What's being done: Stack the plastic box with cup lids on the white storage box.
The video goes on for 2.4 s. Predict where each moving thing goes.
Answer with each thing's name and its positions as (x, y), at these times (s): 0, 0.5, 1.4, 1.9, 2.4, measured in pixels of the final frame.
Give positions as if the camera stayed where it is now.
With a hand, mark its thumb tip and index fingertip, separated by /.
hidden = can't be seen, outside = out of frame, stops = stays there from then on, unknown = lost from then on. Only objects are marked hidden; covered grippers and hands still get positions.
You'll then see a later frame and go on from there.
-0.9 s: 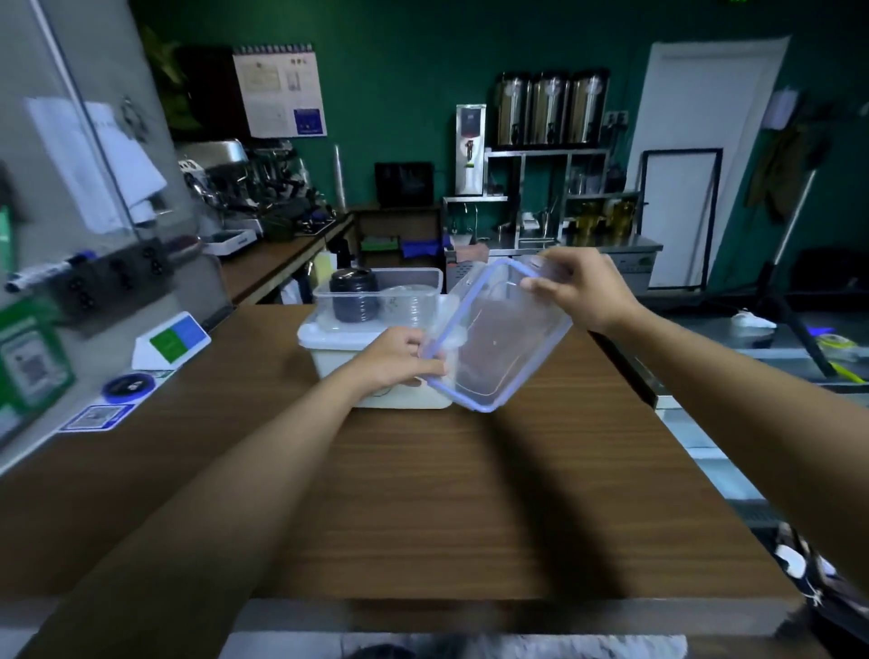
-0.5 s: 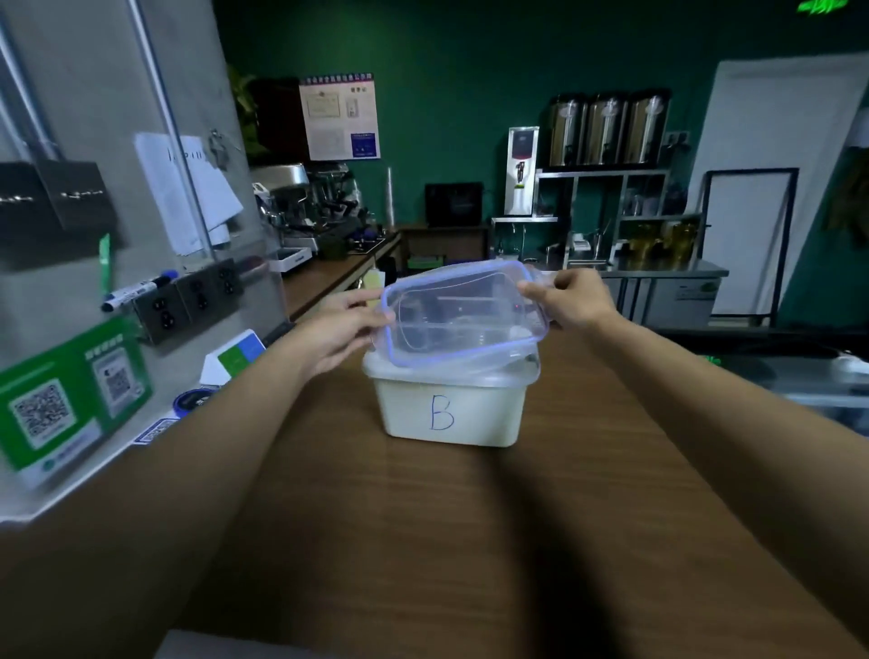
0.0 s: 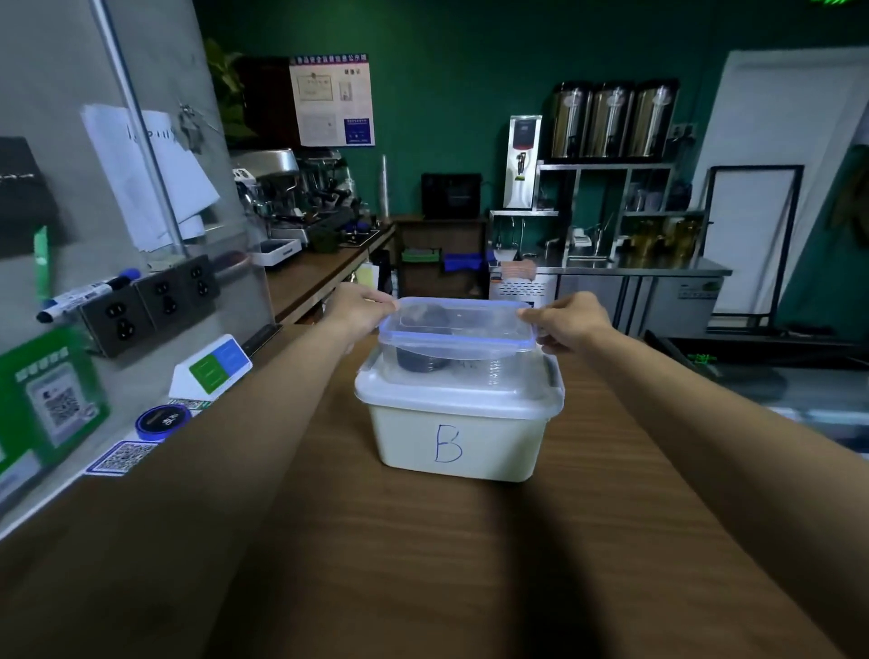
left hand: (393, 307)/(397, 308) (386, 319)/(388, 324) (406, 296)/(390, 312) (433, 368)/(429, 327) (441, 363)/(428, 303)
right hand: (518, 312)/(533, 330) (514, 319)/(533, 332) (520, 293)/(549, 311) (490, 365)/(490, 331) (489, 365)/(495, 313)

